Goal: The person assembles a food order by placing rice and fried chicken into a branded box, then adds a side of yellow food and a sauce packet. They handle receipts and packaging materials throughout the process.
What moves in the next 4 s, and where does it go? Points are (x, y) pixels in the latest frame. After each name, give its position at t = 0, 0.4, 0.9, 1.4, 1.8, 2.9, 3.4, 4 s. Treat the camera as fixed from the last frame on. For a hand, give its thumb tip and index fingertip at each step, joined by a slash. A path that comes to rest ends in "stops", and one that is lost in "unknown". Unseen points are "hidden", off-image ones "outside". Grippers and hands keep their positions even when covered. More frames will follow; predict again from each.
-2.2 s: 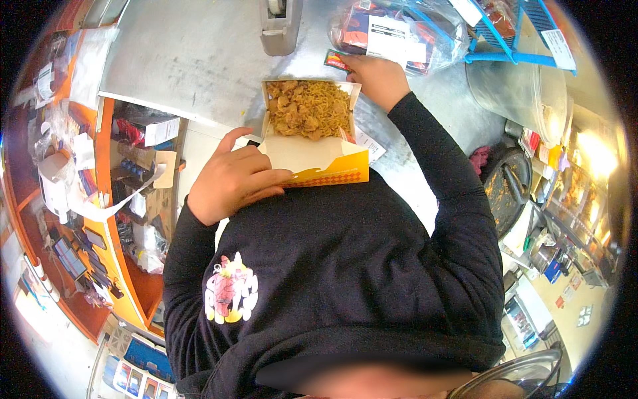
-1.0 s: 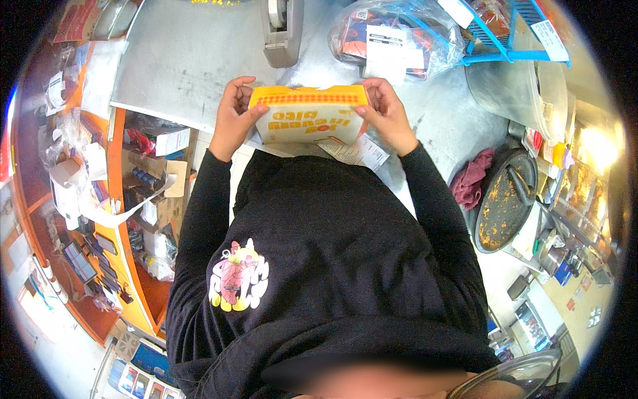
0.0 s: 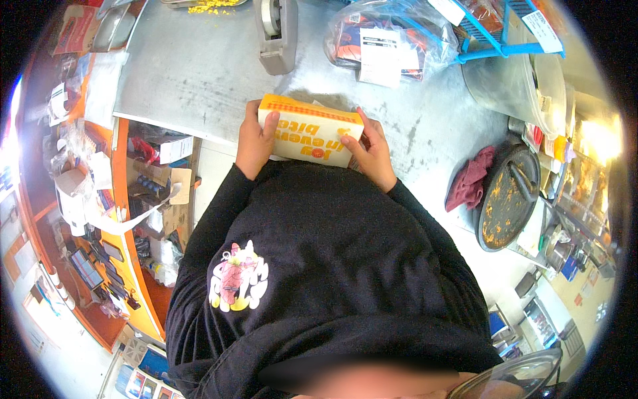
yellow and white branded food box: (310, 130) (313, 141) (315, 143) (312, 136) (309, 130) (318, 137) (308, 130) (285, 117)
left hand: (279, 110)/(268, 102) (286, 150)/(281, 136) (298, 150)/(290, 122) (308, 152)/(293, 120) (305, 129)/(277, 71) (305, 149)/(295, 119) (293, 117)/(273, 80) (149, 189)/(136, 194)
right hand: (341, 138)/(356, 111) (344, 167)/(352, 150) (343, 156)/(347, 140) (332, 149)/(327, 122) (279, 36)/(281, 38) (342, 127)/(342, 94) (338, 107)/(344, 92) (358, 71)/(362, 63)

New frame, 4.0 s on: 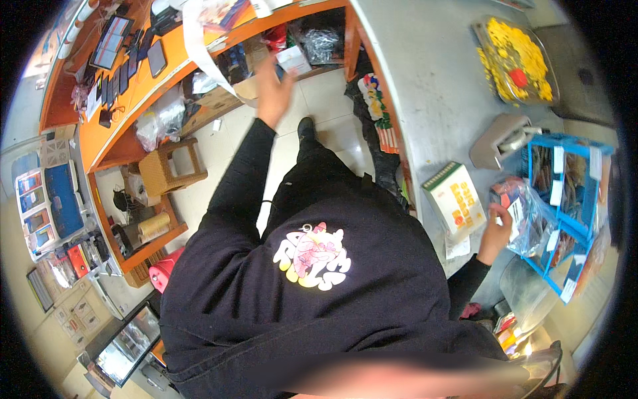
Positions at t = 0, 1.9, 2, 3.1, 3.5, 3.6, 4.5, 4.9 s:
long white printed label strip: (202, 55) (197, 33) (197, 34) (197, 35) (198, 38) (202, 36) (203, 37) (211, 34)
left hand: (295, 70)/(276, 55) (158, 13)/(175, 0) (158, 14)/(177, 1) (176, 29)/(200, 40) (175, 22)/(195, 26) (178, 21)/(198, 25) (178, 16)/(205, 9) (193, 13)/(223, 8)
right hand: (492, 207)/(496, 205) (204, 52)/(208, 53) (203, 53)/(207, 53) (180, 11)/(190, 5) (188, 35)/(194, 12) (194, 38)/(195, 14) (187, 49)/(193, 28) (209, 46)/(205, 33)

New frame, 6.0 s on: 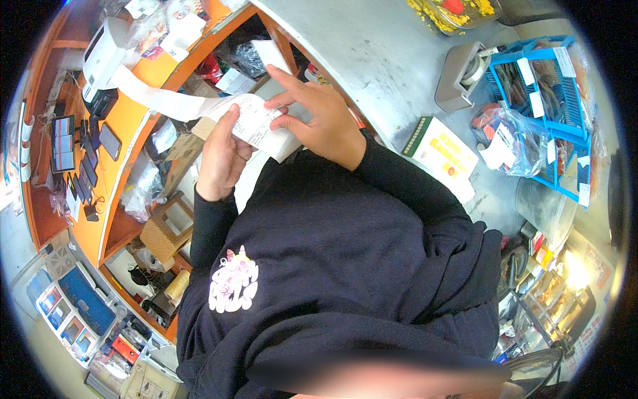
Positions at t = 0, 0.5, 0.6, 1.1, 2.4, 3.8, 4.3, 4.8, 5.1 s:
long white printed label strip: (239, 118) (239, 115) (234, 111) (243, 97) (207, 113) (122, 65) stops
torn white label piece: (281, 144) (360, 153) (411, 134) (449, 162) hidden hidden hidden hidden hidden
small white sticker label: hidden hidden hidden hidden (195, 120) (254, 103) outside stops
left hand: (231, 106)/(253, 100) (249, 106)/(267, 95) (250, 104)/(265, 93) (261, 90)/(270, 80) (177, 108)/(198, 103) (284, 88)/(286, 81) outside outside outside
right hand: (275, 123)/(267, 71) (374, 145)/(377, 90) (416, 145)/(428, 94) (448, 159)/(454, 150) (195, 116)/(190, 102) (241, 109)/(233, 83) outside outside outside

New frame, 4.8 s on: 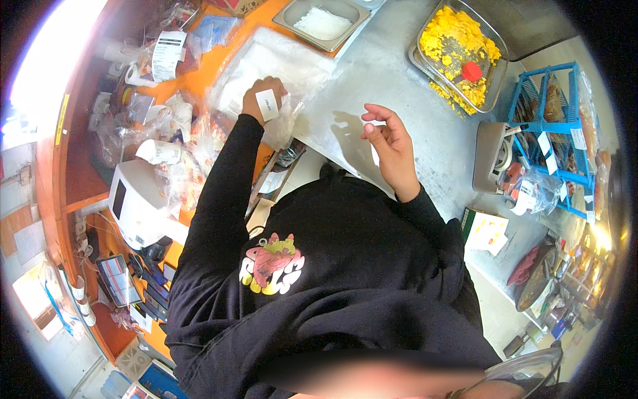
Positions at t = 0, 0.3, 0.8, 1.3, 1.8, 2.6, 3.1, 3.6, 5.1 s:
yellow and white branded food box: (483, 229) (483, 229) (483, 229) (483, 229) (483, 229) hidden hidden hidden (474, 218)
small white sticker label: (267, 105) (269, 103) (244, 92) (227, 134) (215, 126) (208, 143) (201, 139) (213, 131) (367, 239)
clear plastic carrier bag: (267, 90) (271, 84) (310, 82) (302, 88) (317, 76) (267, 94) (263, 89) (277, 74) (408, 183)
left hand: (284, 94)/(279, 94) (284, 88)/(281, 88) (224, 32)/(239, 25) (281, 86)/(273, 79) (242, 80)/(233, 84) (249, 108)/(241, 94) (240, 98)/(233, 85) (260, 89)/(250, 92) (380, 199)/(374, 195)
right hand: (366, 127)/(364, 107) (362, 122)/(362, 103) (369, 131)/(318, 93) (327, 101)/(333, 92) (418, 68)/(421, 63) outside outside outside (464, 236)/(477, 198)

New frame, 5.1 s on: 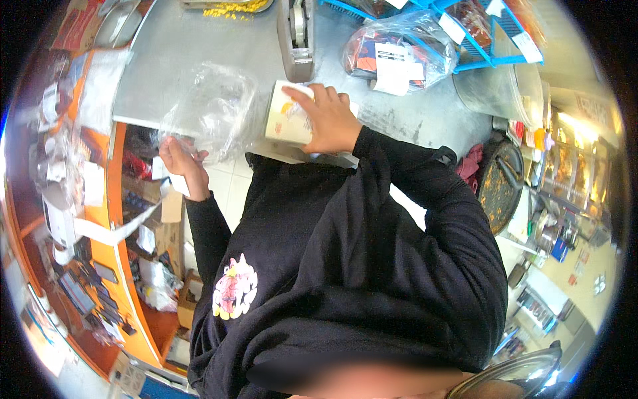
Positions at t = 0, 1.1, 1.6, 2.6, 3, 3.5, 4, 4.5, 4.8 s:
yellow and white branded food box: (299, 115) (248, 114) (268, 139) (234, 103) stops
order receipt with black header: (338, 130) (338, 130) (338, 130) (338, 130) (351, 127) (271, 167) (252, 245) (245, 211) (244, 185)
small white sticker label: (177, 182) (218, 212) (197, 211) (144, 208) (181, 210) (191, 211) (222, 250) (273, 211) (284, 147)
clear plastic carrier bag: (214, 112) (267, 157) (260, 171) (227, 120) (236, 112) (224, 164) stops
left hand: (170, 138)/(172, 137) (203, 155)/(221, 154) (196, 155)/(204, 138) (126, 125)/(133, 107) (199, 166)/(204, 172) (219, 166)/(220, 106) (257, 206)/(256, 191) (241, 188)/(242, 188) (242, 144)/(244, 135)
right hand: (308, 145)/(290, 88) (273, 147)/(251, 78) (294, 160)/(254, 115) (285, 50)/(302, 37) (356, 138)/(359, 110) (285, 139)/(274, 110) (219, 243)/(206, 220) (257, 195)/(258, 193) (235, 78)/(233, 76)

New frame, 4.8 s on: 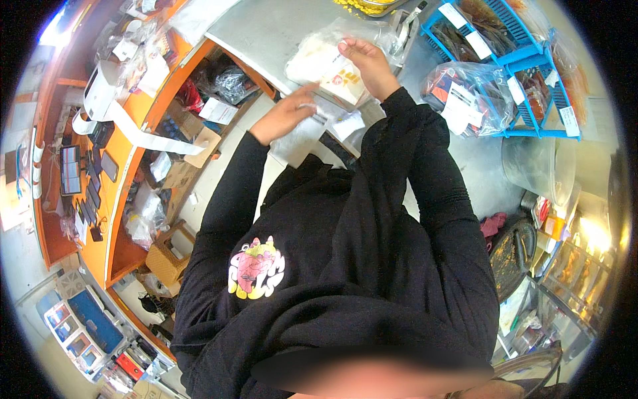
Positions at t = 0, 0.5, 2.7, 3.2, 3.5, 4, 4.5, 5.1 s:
yellow and white branded food box: (327, 68) (327, 68) (477, 177) (480, 147) (480, 147) hidden hidden hidden
order receipt with black header: (298, 139) (319, 99) (485, 193) hidden hidden hidden hidden hidden
small white sticker label: (348, 125) (336, 90) hidden hidden hidden hidden hidden hidden
clear plastic carrier bag: (334, 62) (334, 62) (488, 178) (501, 155) (501, 155) hidden hidden hidden
bagged checkered food order with receipt: (148, 65) (148, 65) (148, 65) (148, 65) (148, 65) (151, 55) (151, 49) (147, 48)
left hand: (313, 106)/(317, 102) (323, 74)/(323, 75) (273, 97)/(259, 81) (208, 80)/(196, 69) (187, 78)/(165, 63) (157, 61)/(157, 58) (163, 57)/(164, 57) (141, 75)/(140, 71)
right hand: (339, 48)/(335, 49) (337, 92)/(344, 89) (526, 187)/(529, 171) (425, 164)/(404, 134) (290, 47)/(296, 50) outside (167, 49)/(178, 34) (174, 55)/(186, 34)

